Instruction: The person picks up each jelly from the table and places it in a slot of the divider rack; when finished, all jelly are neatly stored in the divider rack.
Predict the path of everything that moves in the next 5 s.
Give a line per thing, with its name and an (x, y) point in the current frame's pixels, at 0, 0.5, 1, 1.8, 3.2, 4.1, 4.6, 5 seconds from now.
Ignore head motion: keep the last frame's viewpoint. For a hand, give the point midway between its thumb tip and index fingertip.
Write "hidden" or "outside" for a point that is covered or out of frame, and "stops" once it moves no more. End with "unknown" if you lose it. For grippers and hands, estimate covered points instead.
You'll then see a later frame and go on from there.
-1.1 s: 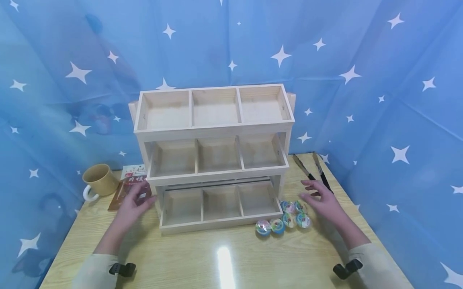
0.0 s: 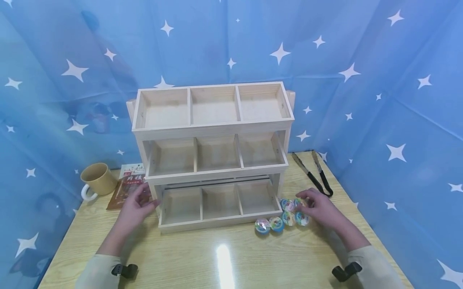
yellow jelly cup with blue lid: (300, 204) (300, 202) (299, 199) (293, 193) (230, 199) (181, 205) (173, 205) (172, 208)
right hand: (301, 203) (303, 201) (304, 199) (297, 195) (232, 202) (183, 207) (176, 209) (176, 213)

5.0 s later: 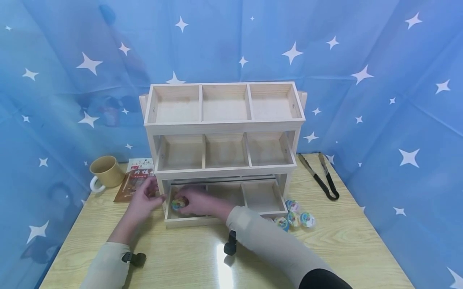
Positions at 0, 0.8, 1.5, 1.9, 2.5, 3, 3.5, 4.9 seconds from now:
white jelly cup with blue lid: (307, 220) (307, 220) (307, 220) (307, 220) (307, 220) (307, 220) (308, 219) (291, 202)
right hand: (182, 208) (181, 208) (199, 200) (221, 201) (275, 206) (306, 213) (310, 219) (293, 205)

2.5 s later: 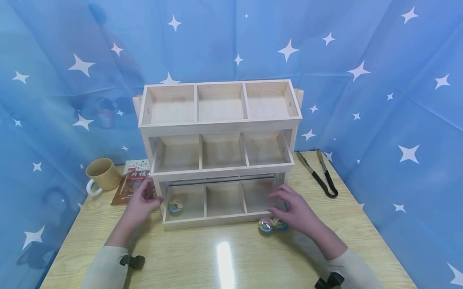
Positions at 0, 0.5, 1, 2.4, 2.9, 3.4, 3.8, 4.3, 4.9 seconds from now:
white jelly cup with blue lid: (306, 218) (306, 218) (307, 217) (289, 201) (262, 197) (240, 196) (222, 198) (205, 199) (191, 201)
right hand: (274, 205) (304, 212) (309, 218) (292, 204) (266, 200) (244, 198) (225, 199) (207, 202) (194, 204)

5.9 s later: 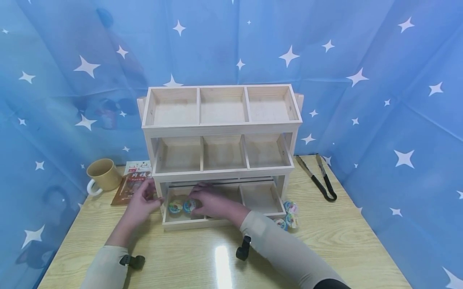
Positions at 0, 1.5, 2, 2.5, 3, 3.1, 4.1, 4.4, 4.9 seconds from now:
yellow jelly cup with blue lid: hidden hidden hidden (292, 219) (292, 219) (291, 220) (292, 222) (297, 218) (272, 204)
right hand: (194, 208) (248, 209) (280, 214) (294, 221) (294, 221) (294, 221) (294, 227) (300, 222) (275, 206)

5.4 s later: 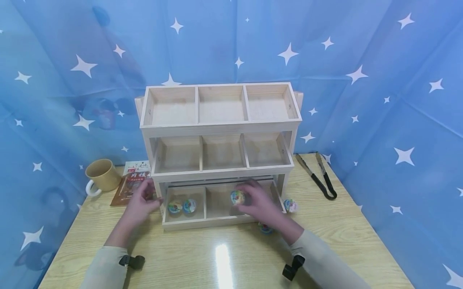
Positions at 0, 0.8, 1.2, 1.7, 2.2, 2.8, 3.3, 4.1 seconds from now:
yellow jelly cup with blue lid: (238, 197) (215, 202) stops
right hand: (240, 200) (217, 205) (216, 206) (216, 206) (219, 204) (243, 202) (278, 202) (296, 205)

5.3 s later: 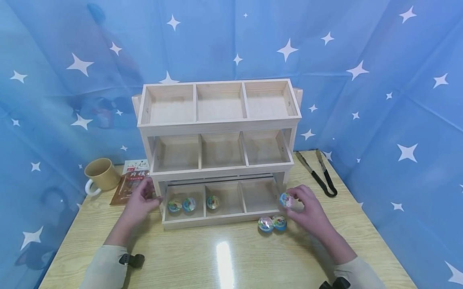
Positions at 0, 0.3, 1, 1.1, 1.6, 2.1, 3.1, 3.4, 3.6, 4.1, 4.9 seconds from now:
pink jelly cup with blue lid: (287, 200) (274, 200) (240, 198) (236, 198) (229, 198) stops
right hand: (293, 202) (279, 204) (244, 199) (241, 198) (233, 200) (230, 203) (231, 202) (231, 201) (235, 201) (264, 207) (284, 223)

